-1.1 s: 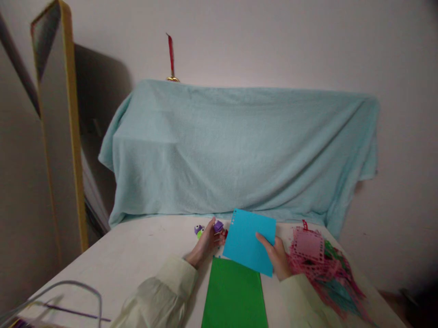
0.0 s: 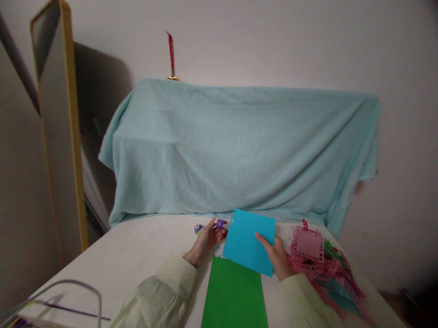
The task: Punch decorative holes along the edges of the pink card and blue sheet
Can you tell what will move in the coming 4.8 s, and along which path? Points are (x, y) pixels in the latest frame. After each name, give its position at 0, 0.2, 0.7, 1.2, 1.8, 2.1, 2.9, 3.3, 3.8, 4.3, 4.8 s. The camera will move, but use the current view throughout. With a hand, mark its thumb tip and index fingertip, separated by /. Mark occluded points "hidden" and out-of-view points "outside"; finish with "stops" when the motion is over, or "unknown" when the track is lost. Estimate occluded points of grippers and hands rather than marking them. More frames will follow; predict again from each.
left hand: (217, 219)/(226, 223) (216, 218)/(225, 225) (216, 218)/(222, 229) (217, 218)/(223, 229) (222, 222)/(224, 221) (224, 225)/(224, 221) stops

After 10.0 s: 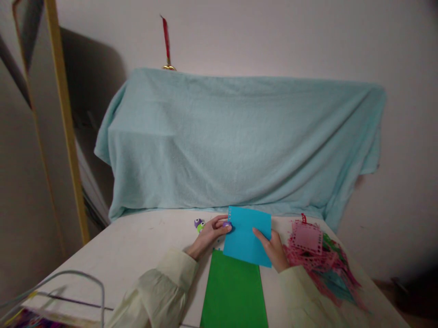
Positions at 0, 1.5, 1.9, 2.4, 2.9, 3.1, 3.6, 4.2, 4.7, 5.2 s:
left hand: (230, 229)/(230, 217) (230, 231)/(230, 221) (230, 231)/(231, 221) (230, 232)/(231, 223) (230, 229)/(230, 220) (226, 222)/(228, 216) (222, 219)/(228, 222) (224, 219)/(228, 217) (224, 220)/(228, 215) (226, 222)/(229, 215)

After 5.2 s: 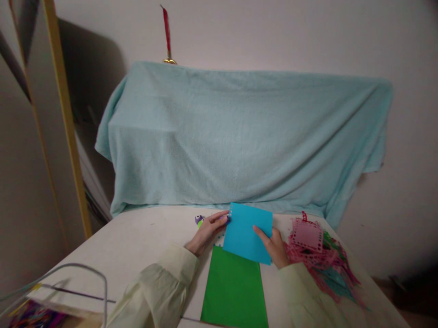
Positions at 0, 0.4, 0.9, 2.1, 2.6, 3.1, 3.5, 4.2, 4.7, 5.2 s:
left hand: (227, 219)/(230, 212) (232, 227)/(233, 217) (233, 229)/(234, 217) (233, 231)/(232, 222) (232, 230)/(230, 223) (232, 230)/(231, 223) (230, 224)/(230, 217) (225, 218)/(226, 224) (229, 223)/(229, 224) (228, 219)/(227, 224)

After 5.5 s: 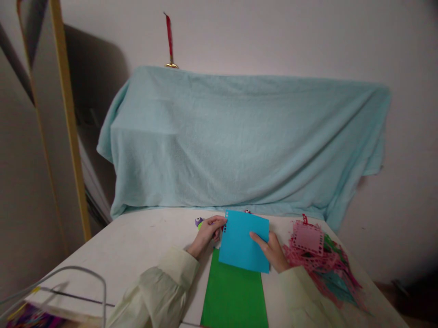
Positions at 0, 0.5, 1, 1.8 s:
blue paper sheet: (245, 241) (263, 224) stops
purple craft punch: hidden (222, 224) (224, 224) (229, 237)
left hand: (225, 220)/(226, 223) (229, 227)/(228, 220) (231, 227)/(232, 222) (236, 239)/(239, 240)
right hand: (253, 235)/(253, 233) (272, 224)/(274, 219) stops

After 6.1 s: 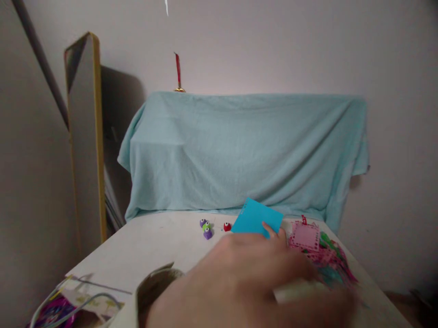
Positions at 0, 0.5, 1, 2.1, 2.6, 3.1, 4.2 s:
red craft punch: (227, 227) (227, 227) (229, 211) (229, 213) (232, 214) stops
left hand: (312, 310)/(330, 296) (226, 224)/(227, 217) (231, 215)/(230, 213) (229, 212)/(234, 216) (230, 213)/(236, 219) (234, 214)/(238, 214) (231, 215)/(235, 212)

